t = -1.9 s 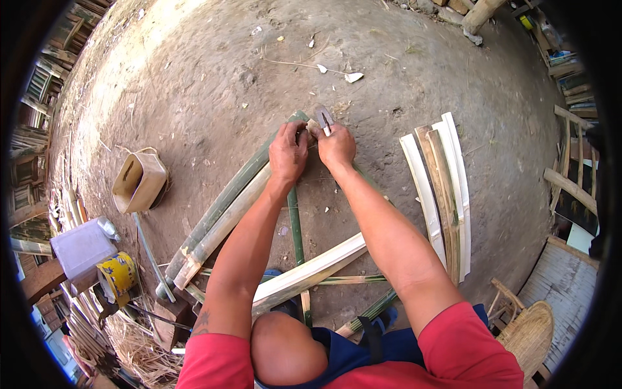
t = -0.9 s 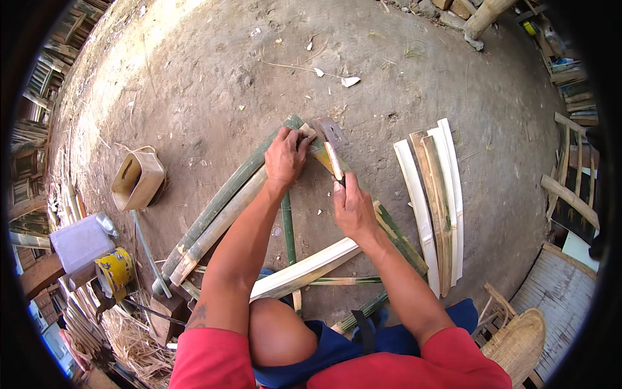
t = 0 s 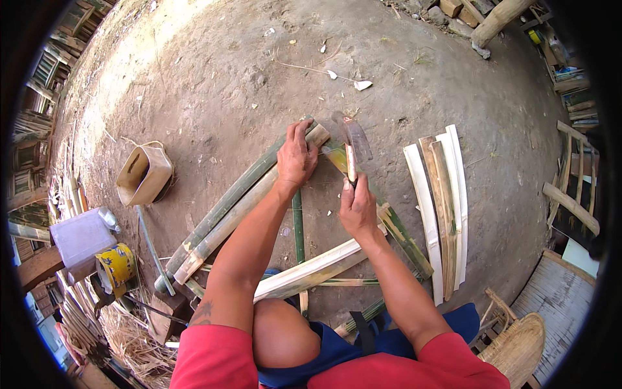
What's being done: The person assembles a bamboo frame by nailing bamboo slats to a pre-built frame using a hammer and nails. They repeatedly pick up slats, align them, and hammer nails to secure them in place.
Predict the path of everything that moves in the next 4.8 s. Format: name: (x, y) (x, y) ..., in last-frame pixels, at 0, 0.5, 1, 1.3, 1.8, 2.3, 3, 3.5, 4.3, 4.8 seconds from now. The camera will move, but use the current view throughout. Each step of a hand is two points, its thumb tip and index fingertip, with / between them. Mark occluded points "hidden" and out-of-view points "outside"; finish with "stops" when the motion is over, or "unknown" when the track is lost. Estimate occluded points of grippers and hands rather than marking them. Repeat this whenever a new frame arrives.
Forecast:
claw hammer: (351, 163) (308, 222) (238, 293) (237, 290) (236, 286) (206, 281) (193, 273) (188, 275) (200, 273) (299, 235)
tan bamboo slat with white underside: (316, 265) (316, 265) (316, 265) (316, 265) (316, 265) (316, 265) (316, 265) (316, 265) (316, 265) (292, 248)
left hand: (309, 144)/(309, 121) (254, 197)/(251, 184) (208, 304)/(208, 303) (208, 301)/(208, 300) (201, 304)/(197, 299) (189, 268)/(188, 266) (191, 264)/(186, 268) (197, 261)/(187, 269) (196, 260)/(184, 271) (259, 277)/(251, 265)
right hand: (346, 186)/(351, 180) (311, 243)/(316, 238) (252, 304)/(253, 297) (252, 303)/(254, 295) (248, 299)/(254, 292) (222, 293)/(222, 286) (205, 281)/(208, 273) (204, 285)/(204, 278) (211, 277)/(212, 268) (299, 253)/(302, 246)

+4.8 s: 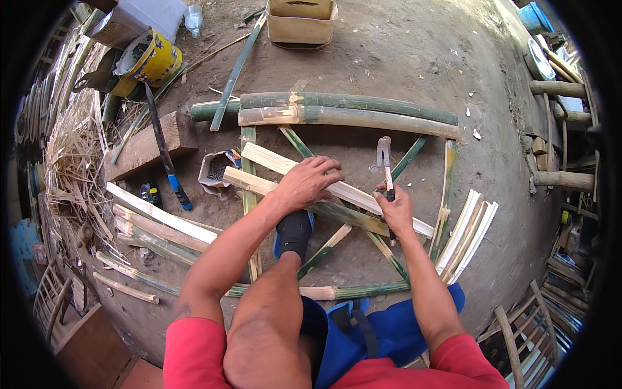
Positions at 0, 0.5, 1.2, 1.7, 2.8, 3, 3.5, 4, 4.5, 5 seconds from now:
claw hammer: (389, 180) (427, 189) (456, 150) (454, 147) (417, 159) (357, 173) (372, 189) (456, 153) (451, 148) (465, 187)
tan bamboo slat with white underside: (340, 190) (361, 169) (357, 139) (353, 137) (354, 136) (354, 136) (354, 136) (350, 137) (361, 135) (353, 136)
left hand: (323, 185)/(334, 167) (330, 156)/(330, 149) (319, 145)/(346, 133) (322, 145)/(345, 131) (208, 167)/(208, 160) (216, 170)/(213, 169) (239, 135)/(238, 130) (436, 140)/(439, 136) (444, 139)/(442, 134) (446, 148)/(443, 143)
right hand: (376, 193)/(379, 190) (416, 193)/(420, 188) (445, 147)/(452, 148) (443, 144)/(452, 147) (400, 164)/(412, 154) (349, 189)/(357, 171) (361, 201)/(367, 190) (444, 144)/(449, 152) (441, 144)/(443, 152) (458, 200)/(458, 197)

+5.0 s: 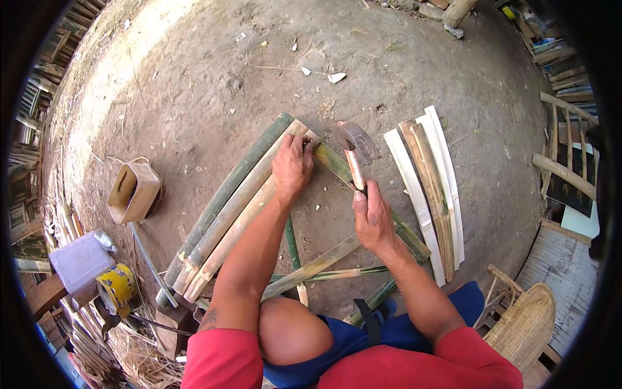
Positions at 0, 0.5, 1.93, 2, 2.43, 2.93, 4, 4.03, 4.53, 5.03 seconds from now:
claw hammer: (356, 169) (356, 180) (258, 281) (254, 286) (245, 286) (225, 290) (195, 300) (197, 306) (205, 290) (210, 291)
left hand: (311, 143)/(306, 140) (302, 149)/(298, 128) (198, 322)/(195, 319) (202, 319)/(199, 315) (210, 305)/(208, 305) (197, 290)/(196, 289) (211, 277)/(211, 280) stops
right hand: (357, 195)/(358, 186) (343, 184)/(351, 181) (271, 293)/(272, 283) (268, 297)/(268, 287) (261, 299)/(261, 289) (238, 302)/(241, 292) (215, 313)/(213, 304) (213, 318)/(209, 309) (221, 298)/(224, 289) (217, 297)/(218, 288)

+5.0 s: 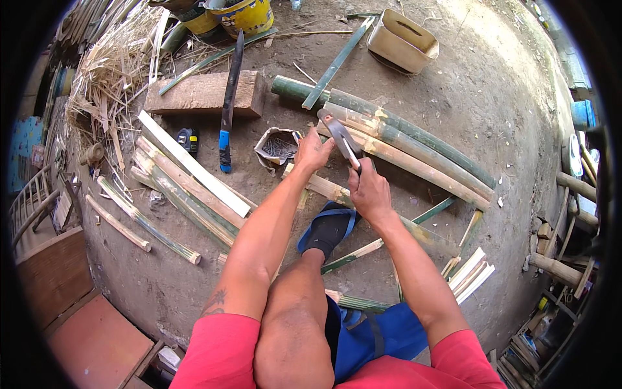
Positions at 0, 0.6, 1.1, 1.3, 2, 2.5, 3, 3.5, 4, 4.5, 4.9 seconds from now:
claw hammer: (349, 153) (364, 196) (387, 172) (417, 186) (444, 209) (476, 217) (477, 214) (477, 252) (470, 237) (468, 269) (467, 237)
green and tan bamboo slat: (358, 204) (362, 206) (401, 179) (399, 178) (398, 178) (400, 179) (397, 172) (404, 176) stops
left hand: (340, 140)/(319, 136) (276, 149)/(274, 145) (288, 137)/(284, 136) (314, 152)/(310, 147) (371, 180)/(376, 175) (419, 199)/(424, 194) (475, 211)/(477, 207) (470, 213)/(471, 208) (468, 208)/(483, 204) (467, 206)/(489, 200) (468, 204)/(490, 197)
right hand: (348, 164)/(358, 162) (366, 216)/(374, 202) (399, 190)/(404, 176) (413, 202)/(423, 194) (434, 214)/(439, 217) (469, 213)/(469, 216) (470, 212)/(469, 216) (466, 260)/(468, 257) (465, 244)/(460, 245) (475, 249)/(472, 250) (459, 243)/(456, 247)

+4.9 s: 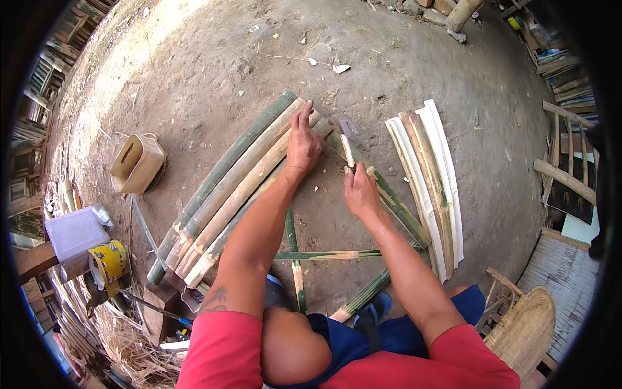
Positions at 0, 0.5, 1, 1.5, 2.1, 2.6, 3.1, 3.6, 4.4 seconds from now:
claw hammer: (348, 152) (266, 247) (239, 274) (237, 270) (209, 285) (199, 275) (198, 276) (204, 267) (225, 310)
left hand: (310, 134)/(307, 101) (210, 269)/(207, 264) (202, 284)/(199, 284) (197, 291)/(195, 289) (203, 270)/(202, 270) (202, 269)/(198, 272) (214, 262)/(212, 271) (213, 262)/(212, 272) (224, 341)/(220, 352)
right hand: (348, 170)/(355, 171) (277, 262)/(285, 255) (252, 287)/(259, 279) (250, 282)/(258, 275) (215, 294)/(218, 286) (212, 285)/(218, 277) (207, 288)/(204, 280) (222, 276)/(221, 267) (233, 320)/(226, 311)

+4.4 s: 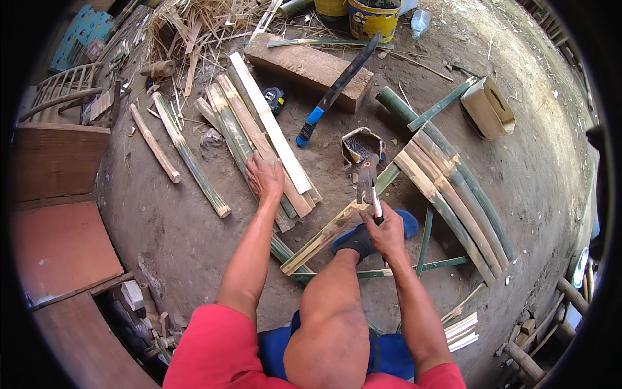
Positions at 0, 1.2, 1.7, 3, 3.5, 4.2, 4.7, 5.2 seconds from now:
claw hammer: (375, 202) (374, 208) (454, 272) (465, 305) (476, 292) (466, 271) (447, 258) (461, 294)
tan bamboo slat: (260, 144) (270, 162) (379, 203) (425, 230) (424, 223) (428, 228) stops
bunch of green bamboo slats: (243, 146) (287, 163) (384, 208) (382, 244) stops
left hand: (279, 161)/(256, 151) (290, 168)/(285, 165) (403, 253)/(393, 249) (443, 260)/(461, 257) (437, 245)/(452, 242) (359, 148)/(355, 142) (358, 141)/(351, 137) (469, 233)/(473, 230)
right hand: (363, 212)/(369, 200) (356, 220)/(358, 203) (441, 272)/(445, 268) (472, 295)/(469, 297) (476, 284)/(475, 288) (460, 267)/(469, 267) (442, 253)/(451, 249) (464, 283)/(466, 287)

